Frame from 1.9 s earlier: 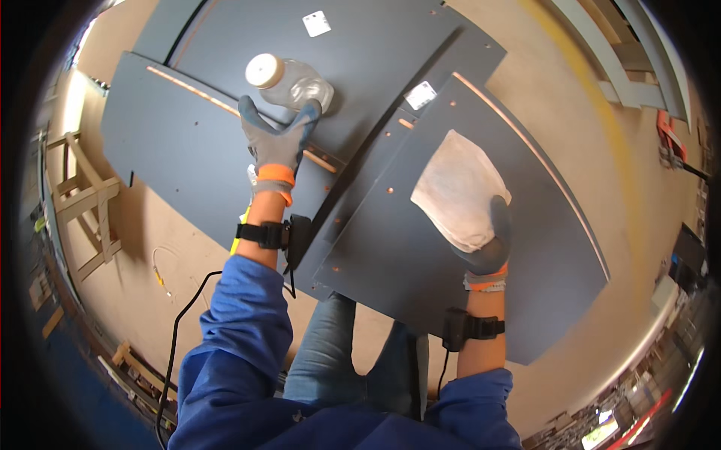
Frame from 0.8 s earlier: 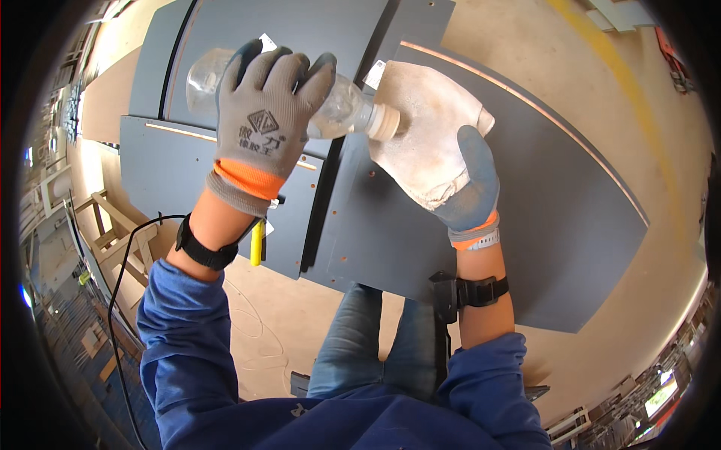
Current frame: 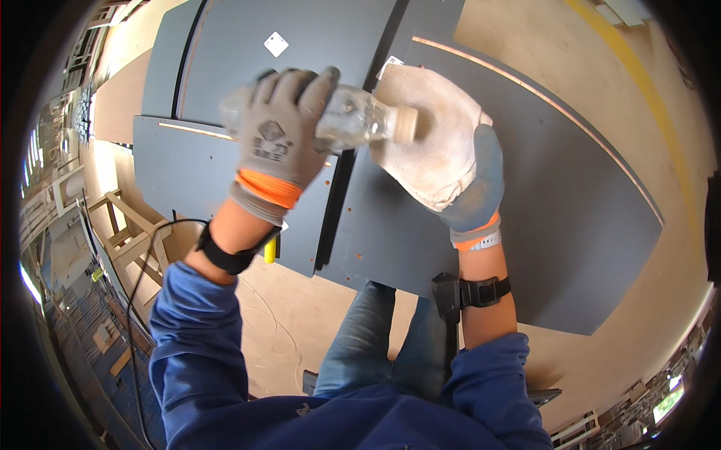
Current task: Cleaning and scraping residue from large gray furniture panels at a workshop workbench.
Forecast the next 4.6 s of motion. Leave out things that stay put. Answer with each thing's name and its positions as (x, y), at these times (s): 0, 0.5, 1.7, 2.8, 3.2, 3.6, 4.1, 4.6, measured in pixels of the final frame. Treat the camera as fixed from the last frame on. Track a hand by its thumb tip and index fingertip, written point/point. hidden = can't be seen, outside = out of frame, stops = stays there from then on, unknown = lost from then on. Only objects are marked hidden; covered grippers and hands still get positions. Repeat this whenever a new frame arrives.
clear plastic bottle with white cap: (324, 116) (284, 88) (288, 95) stops
off-white cleaning cloth: (433, 135) (458, 169) (652, 268) (635, 191) (640, 194) (588, 139) (563, 115) (575, 120)
left hand: (323, 129)/(333, 70) (310, 101)/(275, 82) (584, 207)/(592, 173) (586, 214)/(588, 176) (594, 217)/(595, 180) (448, 137)/(418, 109) (444, 144)/(403, 123) (406, 150)/(368, 130)
right hand: (479, 129)/(421, 106) (506, 178)/(482, 158) (653, 254)/(644, 255) (625, 189)/(634, 180) (629, 184)/(631, 175) (581, 149)/(589, 132) (545, 113)/(553, 95) (556, 113)/(557, 104)

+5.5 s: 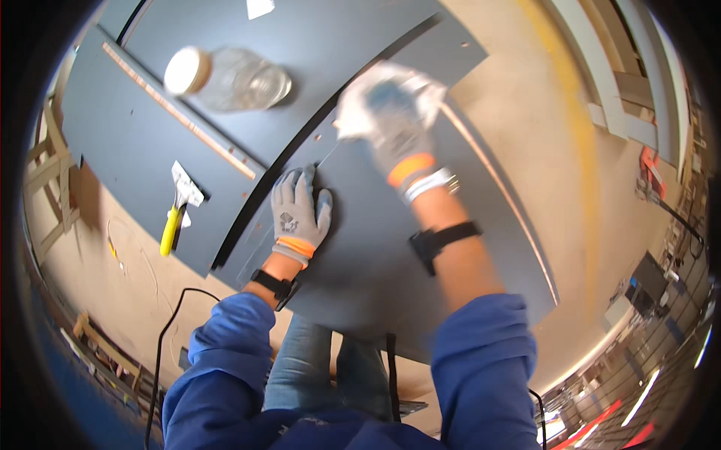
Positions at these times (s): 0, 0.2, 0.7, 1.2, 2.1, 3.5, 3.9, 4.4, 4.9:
off-white cleaning cloth: (389, 101) (377, 111) (356, 127) (328, 172) (287, 278) (379, 328) (389, 327) (451, 358) (446, 354)
left hand: (326, 196)/(313, 176) (276, 259)/(258, 246) (300, 283)/(289, 277) (313, 280)/(309, 269) (276, 294)/(281, 294) (314, 307)/(302, 288) (315, 283)/(298, 263) (303, 271)/(299, 247) (449, 327)/(474, 318)
right hand: (380, 128)/(374, 99) (352, 150)/(351, 120) (337, 160)/(336, 136) (316, 198)/(319, 182) (293, 304)/(279, 283) (365, 338)/(369, 327) (369, 333)/(383, 326) (435, 352)/(447, 352) (431, 355)/(443, 354)

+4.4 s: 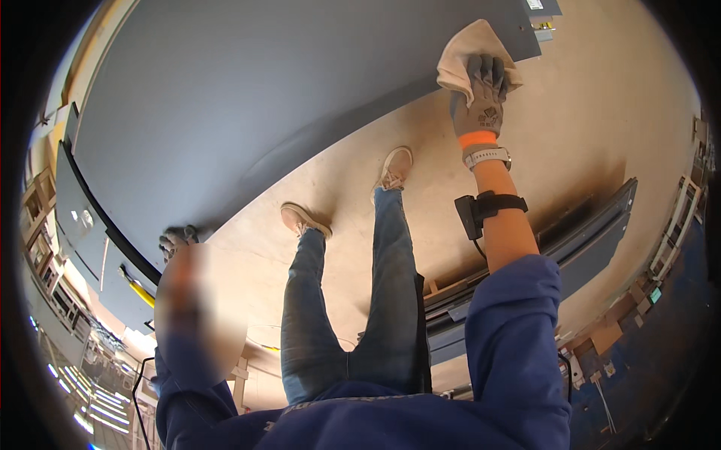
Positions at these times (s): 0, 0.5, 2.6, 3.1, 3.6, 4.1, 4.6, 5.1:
off-white cleaning cloth: (478, 62) (467, 67) (280, 264) (280, 250) (272, 278) (282, 286) (272, 289) (311, 311)
metal scraper with yellow handle: (136, 287) hidden (139, 272) (169, 288) (170, 281) (169, 279) (175, 269) (193, 241)
left hand: (189, 232)/(161, 229) (333, 49)/(288, 7) (154, 278)/(149, 280) (175, 306)/(163, 289) (171, 297)/(163, 278) (170, 298)/(161, 280) (175, 283)/(168, 266) (189, 263)/(183, 244)
right hand: (442, 87)/(459, 63) (444, 98)/(456, 72) (290, 285)/(289, 259) (280, 250)/(283, 234) (276, 290)/(282, 265) (282, 304)/(293, 276) (278, 302)/(283, 280) (323, 327)/(326, 302)

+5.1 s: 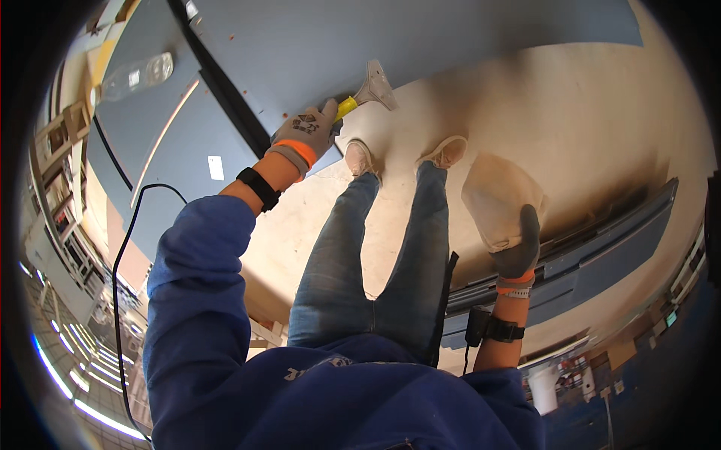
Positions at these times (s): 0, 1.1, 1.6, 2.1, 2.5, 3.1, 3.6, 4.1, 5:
off-white cleaning cloth: (502, 200) hidden (618, 180) (643, 156) (657, 146) (668, 138) (679, 98) hidden hidden
metal scraper with yellow handle: (356, 100) (510, 33) (564, 30) (593, 32) (604, 31) (608, 33) (614, 47) (612, 60) (627, 68)
left hand: (330, 133)/(327, 108) (493, 49)/(486, 32) (553, 36)/(543, 25) (587, 40)/(580, 28) (601, 42)/(594, 29) (606, 44)/(599, 32) (617, 64)/(606, 50) (623, 86)/(613, 76) (639, 91)/(623, 74)

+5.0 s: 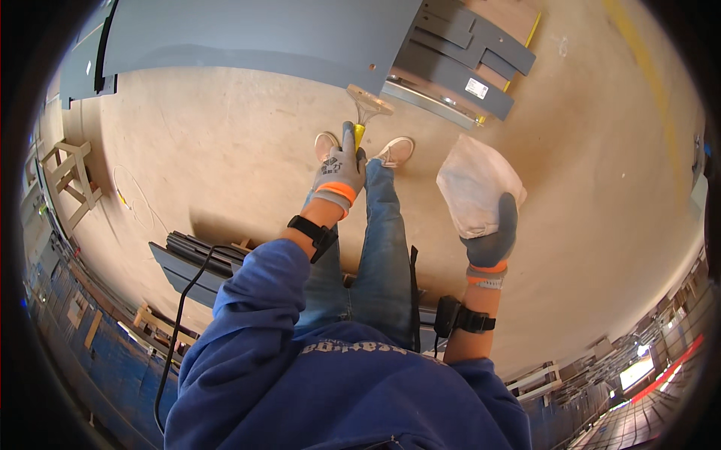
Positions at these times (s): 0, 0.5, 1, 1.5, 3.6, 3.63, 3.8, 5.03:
off-white cleaning cloth: (489, 190) (492, 190) (511, 197) (526, 202) (543, 141) (543, 144) (543, 146) (408, 91)
metal scraper with yellow handle: (360, 124) (361, 112) (366, 93) (381, 46) outside outside outside (238, 26)
left hand: (359, 157)/(344, 126) (359, 144)/(345, 114) (365, 124)/(349, 96) (382, 73)/(368, 59) outside outside (323, 16)/(307, 7) (239, 51)/(236, 50)

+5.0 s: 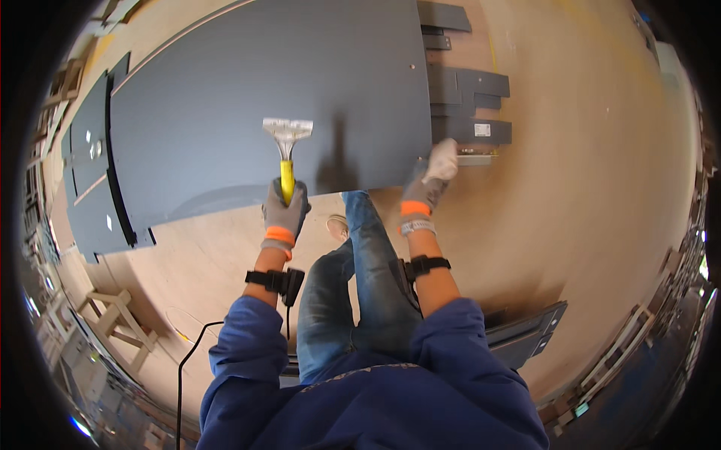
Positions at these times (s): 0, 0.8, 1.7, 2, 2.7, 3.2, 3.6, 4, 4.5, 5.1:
off-white cleaning cloth: (442, 163) (411, 158) (400, 25) (401, 22) (306, 197) (331, 189) (351, 161) (223, 193) (236, 189) (138, 210)
metal scraper with yellow handle: (286, 161) (283, 37) (299, 48) (299, 38) (300, 22) (230, 115) (223, 122) (128, 151) (114, 232) (120, 232)
left hand: (301, 184)/(295, 184) (288, 58)/(283, 55) (304, 64)/(297, 62) (303, 57)/(295, 55) (305, 38)/(299, 39) (239, 133)/(234, 134) (231, 140)/(227, 140) (136, 161)/(136, 164) (122, 234)/(124, 237) (123, 241)/(127, 242)
right hand: (426, 160)/(445, 160) (394, 166)/(423, 160) (383, 43)/(407, 26) (389, 42)/(410, 26) (279, 207)/(310, 194) (310, 193)/(331, 181) (323, 161)/(347, 153) (206, 207)/(222, 188) (223, 207)/(236, 189) (135, 215)/(145, 210)

